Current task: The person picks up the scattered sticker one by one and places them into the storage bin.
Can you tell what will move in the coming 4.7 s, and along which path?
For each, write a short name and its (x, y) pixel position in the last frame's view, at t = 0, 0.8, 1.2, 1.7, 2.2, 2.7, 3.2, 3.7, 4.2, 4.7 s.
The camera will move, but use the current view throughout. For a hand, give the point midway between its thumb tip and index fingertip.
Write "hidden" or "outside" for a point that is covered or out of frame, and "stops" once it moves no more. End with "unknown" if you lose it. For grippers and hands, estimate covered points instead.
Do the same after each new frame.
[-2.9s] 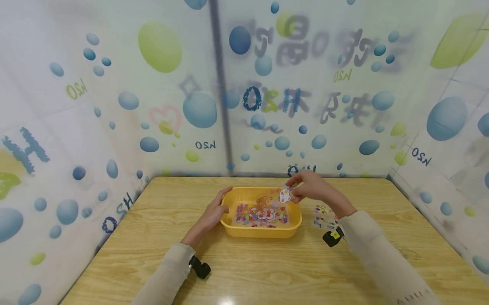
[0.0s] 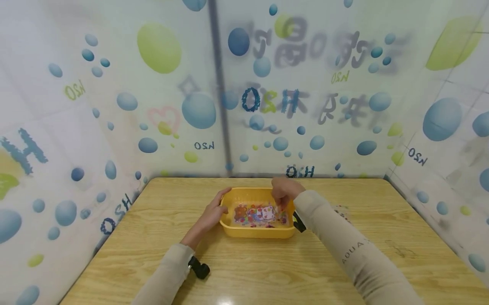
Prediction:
right hand: (272, 199) (275, 209) (274, 212) (273, 207) (274, 194) (290, 195) (306, 200) (321, 202) (336, 211) (338, 215)

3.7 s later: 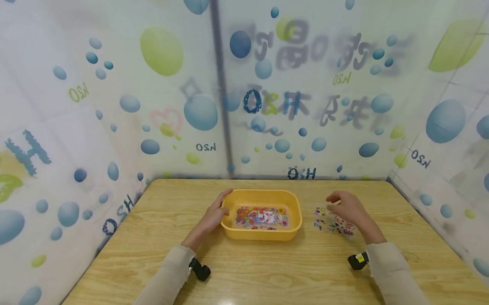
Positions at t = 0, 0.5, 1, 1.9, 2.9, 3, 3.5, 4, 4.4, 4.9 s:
clear sheet of tiny colorful stickers: (334, 221) (334, 221) (334, 219) (334, 216) (333, 212) (333, 212) (333, 207) (331, 201) (326, 196) (317, 190)
right hand: (323, 204) (338, 214) (340, 218) (342, 213) (340, 209) (339, 209) (339, 203) (337, 197) (333, 192) (324, 185)

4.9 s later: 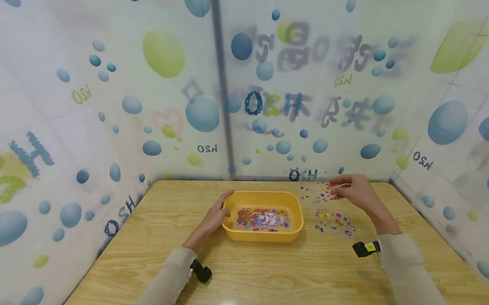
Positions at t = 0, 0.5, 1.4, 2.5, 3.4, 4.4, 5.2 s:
clear sheet of tiny colorful stickers: (319, 191) (305, 189) (277, 200) (263, 214) (264, 220) stops
right hand: (326, 187) (312, 183) (279, 191) (263, 205) (269, 215) stops

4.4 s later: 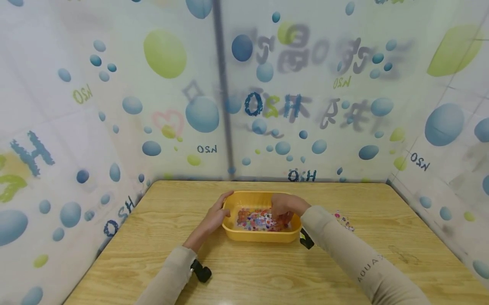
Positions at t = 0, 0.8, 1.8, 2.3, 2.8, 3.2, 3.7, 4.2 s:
clear cartoon pony sticker sheet: (344, 221) (344, 221) (344, 221) (344, 221) (344, 221) (344, 221) (344, 221) (330, 222)
right hand: (270, 219) (269, 218) (279, 200) (308, 209) (329, 214) (335, 216) (336, 220) (336, 220)

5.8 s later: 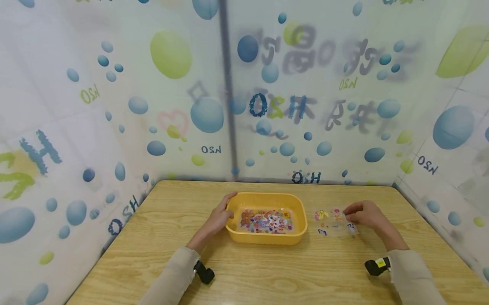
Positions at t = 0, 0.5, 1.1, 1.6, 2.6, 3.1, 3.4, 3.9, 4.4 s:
clear cartoon pony sticker sheet: (335, 222) (334, 219) (334, 217) (336, 210) (334, 198) (317, 196) (301, 199) (280, 207) (270, 214)
right hand: (343, 215) (341, 214) (340, 214) (344, 206) (342, 196) (324, 190) (307, 193) (283, 199) (271, 206)

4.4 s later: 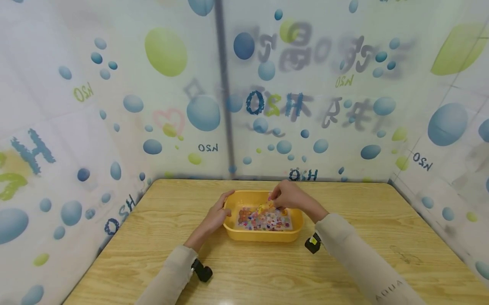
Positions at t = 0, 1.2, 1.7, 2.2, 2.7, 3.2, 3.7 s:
right hand: (268, 203) (270, 215) (271, 219) (271, 221) stops

